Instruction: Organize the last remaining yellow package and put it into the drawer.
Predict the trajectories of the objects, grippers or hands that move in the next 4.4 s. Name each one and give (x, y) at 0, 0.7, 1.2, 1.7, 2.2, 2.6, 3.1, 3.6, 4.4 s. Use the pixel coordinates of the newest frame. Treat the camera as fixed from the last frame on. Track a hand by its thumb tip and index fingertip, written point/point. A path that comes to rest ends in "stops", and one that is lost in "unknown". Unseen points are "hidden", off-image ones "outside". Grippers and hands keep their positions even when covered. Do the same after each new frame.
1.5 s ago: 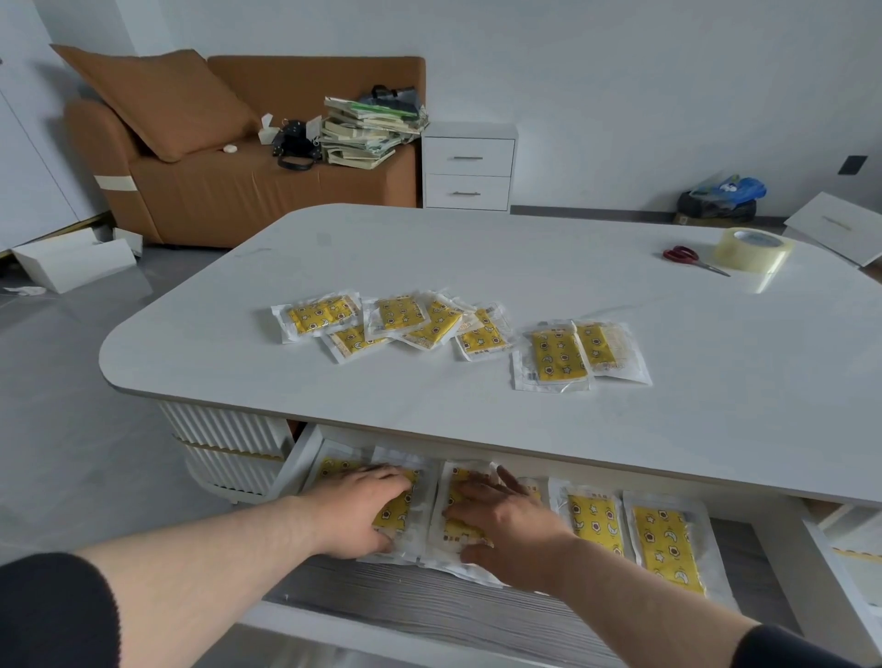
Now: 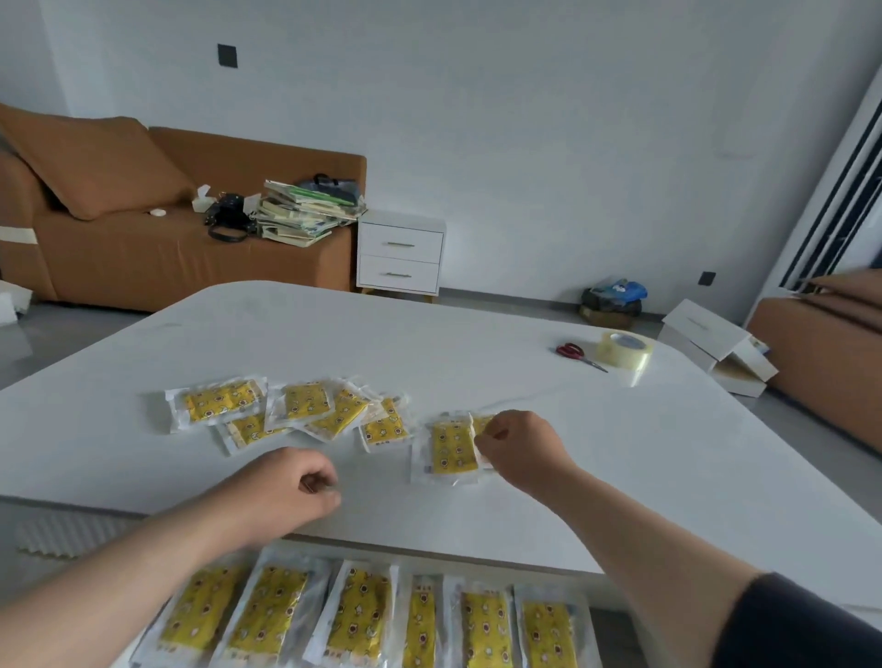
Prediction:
yellow package in clear wrapper: (452, 448) (475, 444) (493, 454) (490, 448) (491, 451) (490, 453) (488, 455) (504, 469) outside
yellow package in clear wrapper: (306, 401) (306, 401) (306, 401) (319, 394) (352, 403) (356, 410) (364, 435) (362, 431) (425, 665)
left hand: (342, 494)/(343, 489) (314, 484)/(313, 496) (278, 422)/(277, 434) (321, 393)/(299, 399) (363, 421)/(332, 398) (356, 423)/(345, 382) (369, 451)/(351, 418) (366, 430)/(375, 422) outside/(395, 620)
right hand: (485, 440)/(483, 448) (480, 441)/(495, 419) (491, 449)/(513, 411) (489, 438)/(508, 408) (489, 441)/(508, 410) (490, 442)/(511, 409) (489, 446)/(513, 414) (518, 462)/(518, 432) (576, 667)/(574, 620)

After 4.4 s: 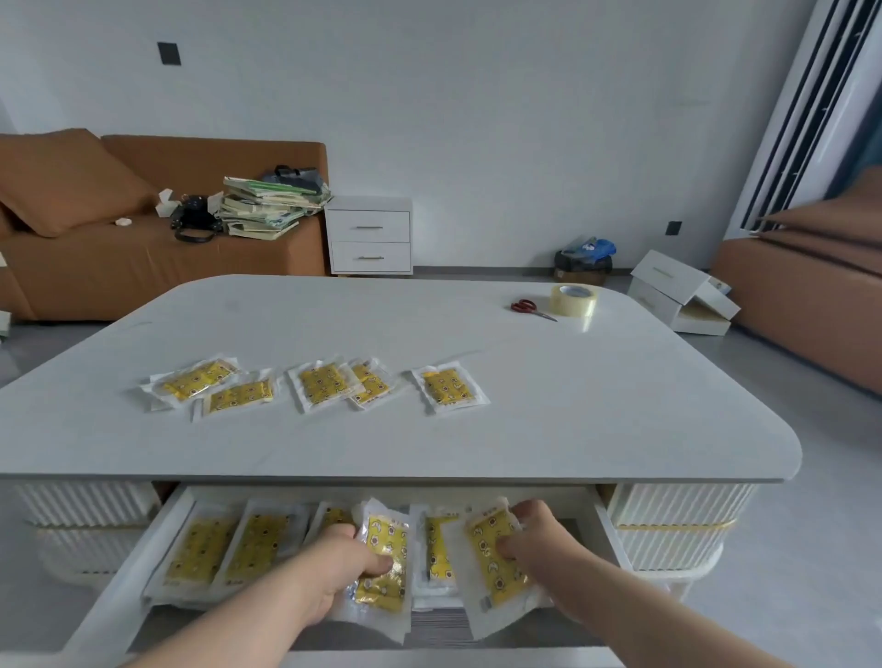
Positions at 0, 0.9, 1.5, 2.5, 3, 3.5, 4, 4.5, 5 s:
yellow package in clear wrapper: (495, 556) (462, 540) (469, 552) (475, 552) stops
yellow package in clear wrapper: (383, 563) (399, 545) (407, 550) stops
left hand: (400, 569)/(362, 538) (383, 543)/(373, 520) (398, 538)/(377, 506) (351, 585)/(366, 505) (394, 602)/(409, 509) (395, 598)/(418, 510) (394, 602)/(414, 512) (378, 553)/(382, 528) (307, 469)/(313, 470)
right hand: (505, 548)/(509, 517) (469, 528)/(485, 506) (480, 529)/(493, 504) (477, 587)/(457, 519) (467, 594)/(454, 513) (474, 599)/(452, 512) (479, 601)/(451, 513) (459, 552)/(453, 535) (444, 463)/(435, 469)

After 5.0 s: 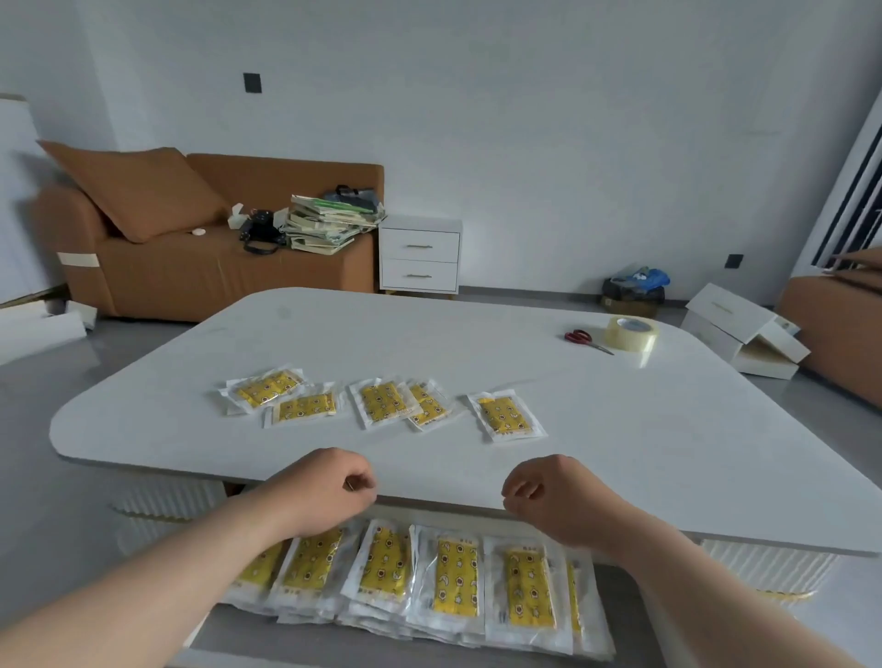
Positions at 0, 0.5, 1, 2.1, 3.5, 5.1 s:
yellow package in clear wrapper: (383, 401) (390, 400) (367, 410) (319, 424) (303, 452) (261, 543)
yellow package in clear wrapper: (504, 415) (504, 415) (496, 410) (426, 409) (454, 482) (332, 558)
yellow package in clear wrapper: (305, 406) (305, 406) (305, 406) (304, 445) (288, 481) hidden
yellow package in clear wrapper: (427, 405) (427, 405) (427, 405) (427, 416) (456, 489) hidden
left hand: (376, 489)/(381, 491) (393, 408)/(383, 385) (381, 414)/(350, 400) (321, 423)/(313, 408) (311, 448)/(289, 439) (227, 536)/(224, 516)
right hand: (510, 498)/(501, 502) (517, 405)/(517, 411) (488, 408)/(502, 403) (422, 406)/(431, 398) (445, 476)/(458, 461) (355, 557)/(353, 538)

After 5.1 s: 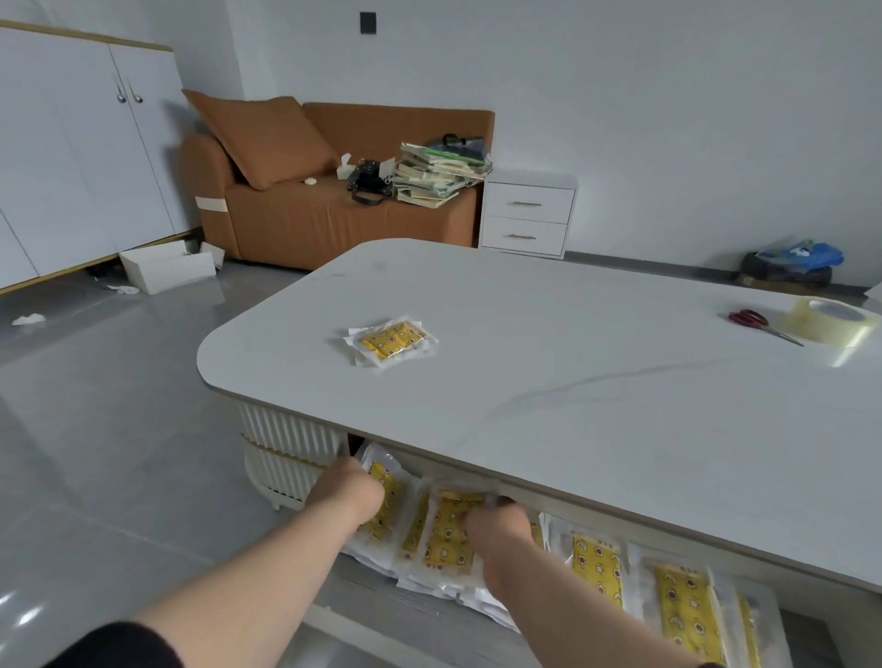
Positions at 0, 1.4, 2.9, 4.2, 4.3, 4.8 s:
small stack of yellow packages: (391, 340) (391, 340) (391, 340) (393, 356) (398, 355) (444, 437)
left hand: (354, 490)/(348, 467) (370, 554)/(389, 500) (381, 568)/(394, 493) (400, 374)/(385, 357) (401, 379)/(394, 362) (452, 451)/(460, 454)
right hand: (483, 539)/(477, 515) (432, 574)/(434, 512) (431, 558)/(438, 500) (539, 435)/(530, 433) (550, 440)/(540, 436) (685, 526)/(664, 496)

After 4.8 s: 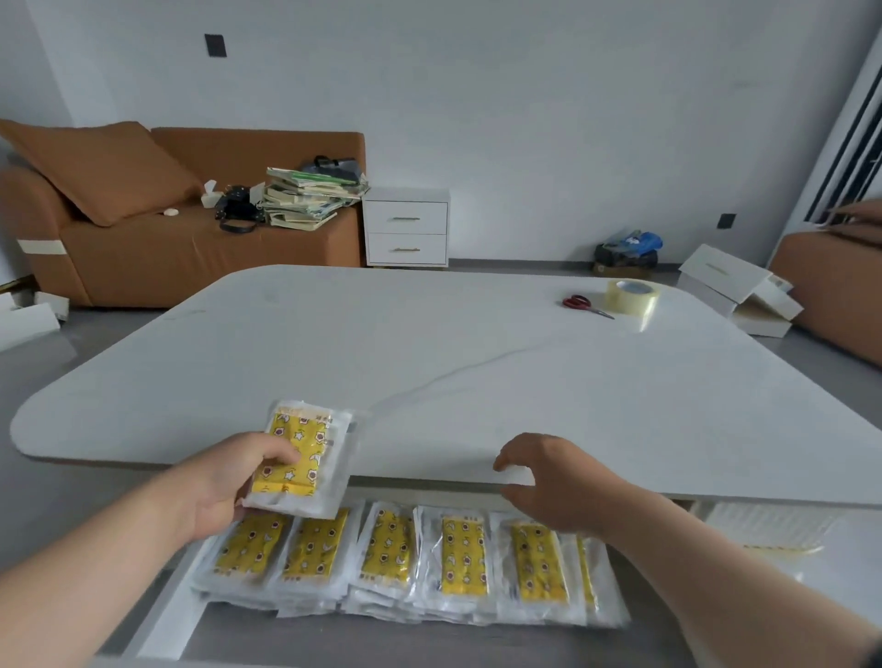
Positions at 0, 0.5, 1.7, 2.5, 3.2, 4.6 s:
small stack of yellow packages: (294, 455) (434, 582) (454, 551) stops
left hand: (301, 466)/(309, 467) (426, 604)/(426, 592) (444, 537)/(442, 516) (464, 595)/(474, 526) (460, 607)/(468, 527) (460, 599)/(470, 516)
right hand: (502, 483)/(490, 462) (530, 474)/(517, 479) stops

